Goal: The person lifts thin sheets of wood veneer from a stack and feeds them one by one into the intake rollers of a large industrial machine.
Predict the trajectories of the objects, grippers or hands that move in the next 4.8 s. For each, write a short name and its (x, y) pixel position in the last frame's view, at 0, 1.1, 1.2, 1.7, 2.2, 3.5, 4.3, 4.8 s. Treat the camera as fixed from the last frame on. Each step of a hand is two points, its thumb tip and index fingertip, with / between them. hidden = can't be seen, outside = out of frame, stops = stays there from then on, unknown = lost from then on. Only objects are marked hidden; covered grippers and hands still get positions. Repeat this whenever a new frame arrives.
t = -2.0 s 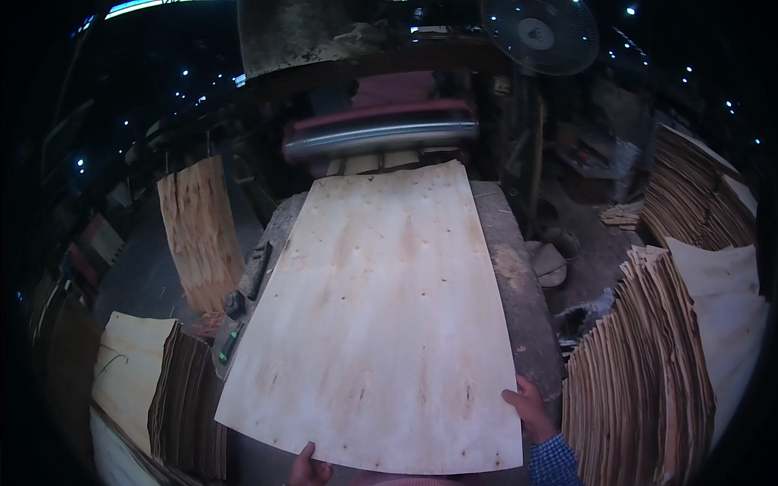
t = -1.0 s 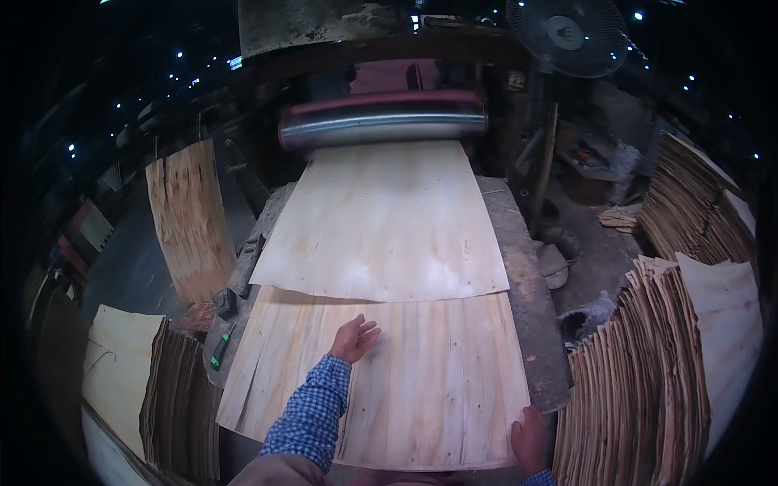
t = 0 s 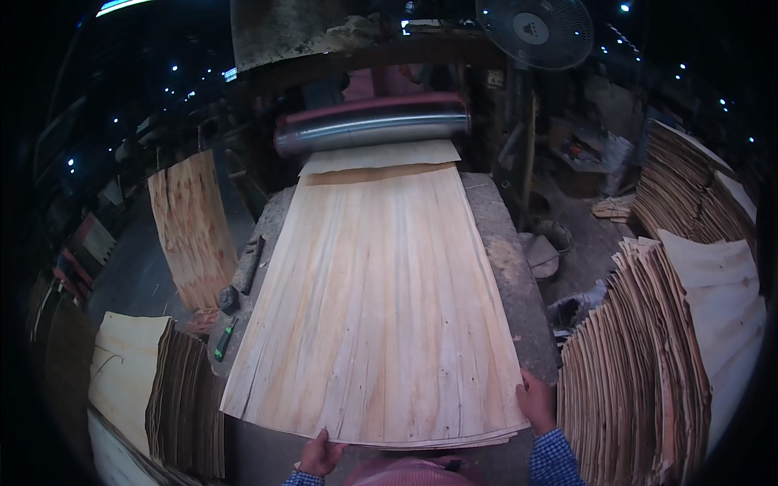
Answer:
streaked veneer sheet: (377, 298) (357, 205) (353, 202) (351, 164) (351, 164) hidden hidden hidden
smooth tan veneer sheet: hidden (388, 363) (388, 363) (365, 310) (375, 293) (362, 208) (369, 159) (369, 159)
tan veneer sheet with three slits: hidden hidden hidden hidden hidden (391, 359) (376, 303) (363, 293)
left hand: (323, 432)/(334, 434) (339, 298)/(346, 301) (343, 294)/(352, 297) (316, 434)/(331, 443) (310, 421)/(321, 415) (347, 292)/(355, 294) (281, 417)/(299, 410) (298, 436)/(314, 432)
right hand: (521, 387)/(523, 372) (510, 396)/(518, 380) (512, 397)/(520, 380) (503, 367)/(493, 357) (525, 378)/(517, 361) (512, 396)/(525, 380) (527, 376)/(516, 361) (545, 360)/(529, 339)

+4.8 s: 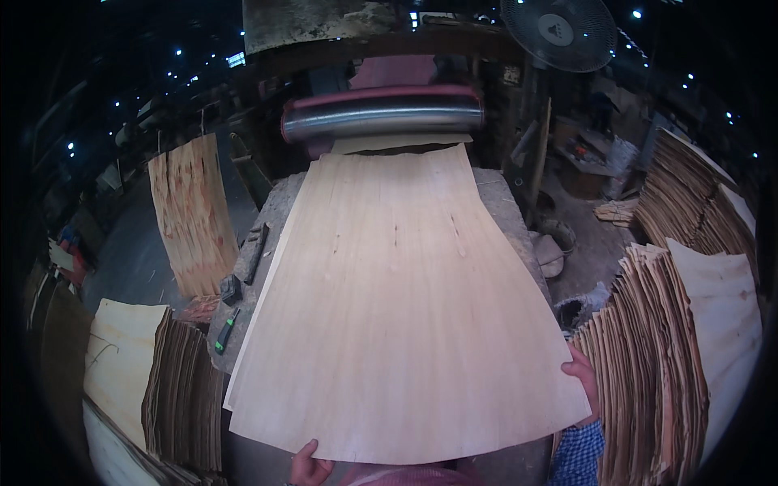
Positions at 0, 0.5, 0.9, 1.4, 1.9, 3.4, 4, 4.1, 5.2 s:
tan veneer sheet with three slits: (395, 292) (369, 227) (364, 200) (376, 167) (376, 167) hidden hidden hidden hidden
plain tan veneer sheet: hidden (392, 398) (392, 398) (379, 320) (387, 300) (365, 292) (314, 305) stops
left hand: (305, 435)/(321, 430) (317, 327)/(323, 323) (335, 273)/(341, 274) (306, 421)/(322, 424) (307, 411)/(317, 401) (322, 429)/(330, 426) outside outside outside
right hand: (565, 361)/(548, 339) (505, 382)/(509, 370) (519, 399)/(527, 385) (506, 367)/(498, 358) (535, 374)/(528, 358) (531, 375)/(540, 355) (326, 415)/(312, 400) (325, 412)/(311, 398) outside

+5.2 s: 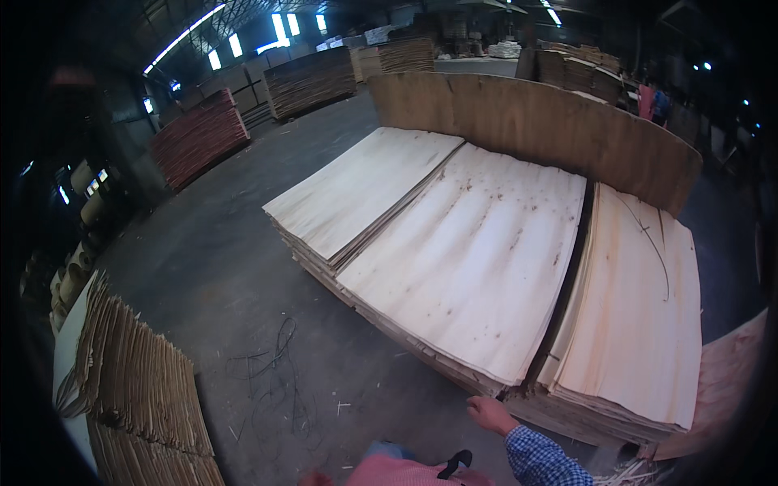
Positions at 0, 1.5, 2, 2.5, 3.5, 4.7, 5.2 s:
left hand: (319, 470)/(328, 476) (291, 277)/(295, 283) (272, 267)/(274, 273) (273, 275)/(274, 277) (308, 238)/(311, 245) (291, 240)/(295, 247) (283, 248)/(284, 257)
right hand: (471, 411)/(472, 405) (363, 267)/(370, 276) (359, 266)/(367, 273) (348, 270)/(355, 278) (330, 263)/(335, 269) (336, 237)/(341, 241) (337, 242)/(341, 247)

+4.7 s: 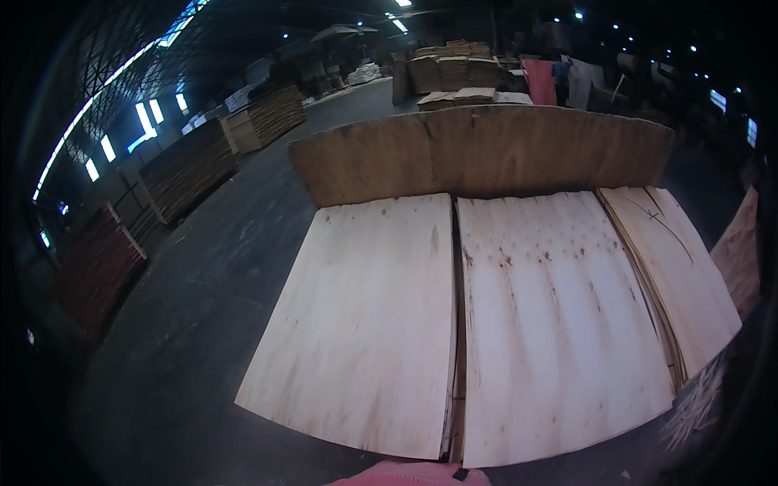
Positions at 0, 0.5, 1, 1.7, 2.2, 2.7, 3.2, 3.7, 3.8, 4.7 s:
bundle of whitish veneer sheets: (362, 316) (362, 316) (362, 316) (363, 315) (361, 315) (396, 347) (433, 373) (468, 398) (478, 408) hidden
left hand: (366, 469)/(371, 467) (356, 480)/(360, 483) outside (351, 444)/(360, 447) (341, 444)/(353, 446) (343, 473)/(357, 480) (356, 471)/(356, 473) (332, 471)/(329, 463) (330, 477)/(328, 469) (622, 483)/(617, 469)
right hand: (459, 442)/(458, 437) (464, 445)/(462, 443) (507, 475)/(506, 476) (436, 416)/(449, 413) (428, 402)/(427, 404) (488, 400)/(482, 395) (586, 405)/(585, 403) (569, 430)/(568, 422) (572, 440)/(570, 430) unknown

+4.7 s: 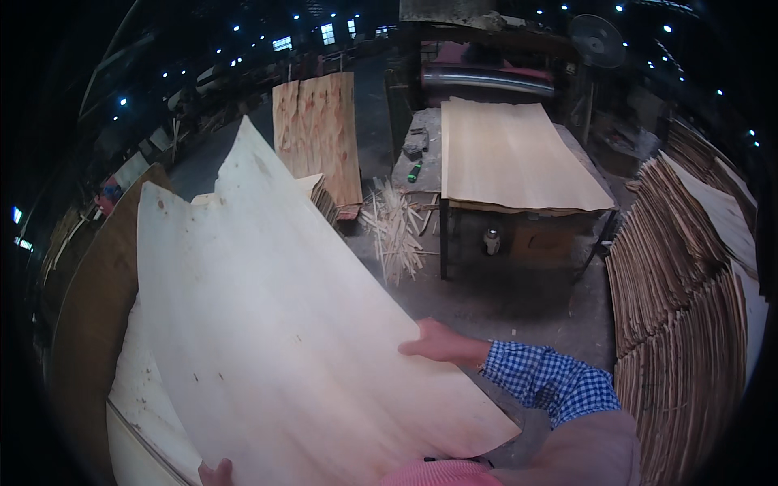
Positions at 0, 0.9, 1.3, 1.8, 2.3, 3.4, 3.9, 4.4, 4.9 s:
bundle of whitish veneer sheets: (286, 328) (506, 137) (503, 145) (459, 134) stops
bundle of yellowish veneer sheets: (306, 186) (306, 186) (306, 186) (306, 186) (242, 216) (234, 214) (259, 247) (264, 219) (297, 199)
left hand: (226, 463)/(220, 457) (428, 154)/(425, 159) (435, 190)/(431, 196) (380, 231)/(380, 235) (278, 302)/(294, 306) (282, 347)/(281, 355) (304, 425)/(312, 434) (278, 387)/(278, 395) (298, 394)/(295, 396)
right hand: (401, 349)/(405, 339) (583, 158)/(585, 161) (550, 198)/(553, 190) (462, 185)/(460, 176) (331, 223)/(332, 225) (329, 253)/(333, 259) (363, 224)/(373, 226) (354, 220)/(354, 225) (391, 211)/(391, 214)

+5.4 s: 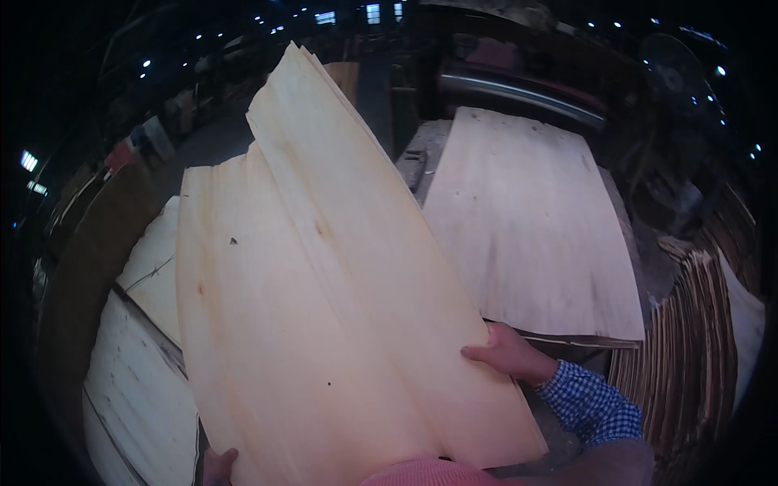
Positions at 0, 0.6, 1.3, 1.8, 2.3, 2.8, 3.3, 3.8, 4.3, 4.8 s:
bundle of yellowish veneer sheets: (328, 310) (610, 196) (611, 193) (623, 206) (650, 289) stops
split yellowish veneer sheet: hidden hidden hidden (581, 216) (583, 198) (592, 194) (558, 216) (560, 207) (601, 188) (552, 162)
left hand: (234, 449)/(229, 435) (393, 249)/(386, 248) (481, 291)/(483, 300) (485, 322)/(501, 337) (513, 309)/(520, 304) (515, 290)/(518, 286) (498, 310)/(502, 309) (501, 308)/(506, 307) (537, 248)/(531, 239) (524, 201)/(524, 205)
right hand: (468, 352)/(463, 338) (642, 274)/(637, 269) (634, 329)/(639, 325) (655, 266)/(645, 257) (657, 152)/(638, 145) (690, 236)/(676, 221) (633, 300)/(626, 292) (631, 300)/(624, 298) (671, 277)/(660, 271) (621, 338)/(631, 328)

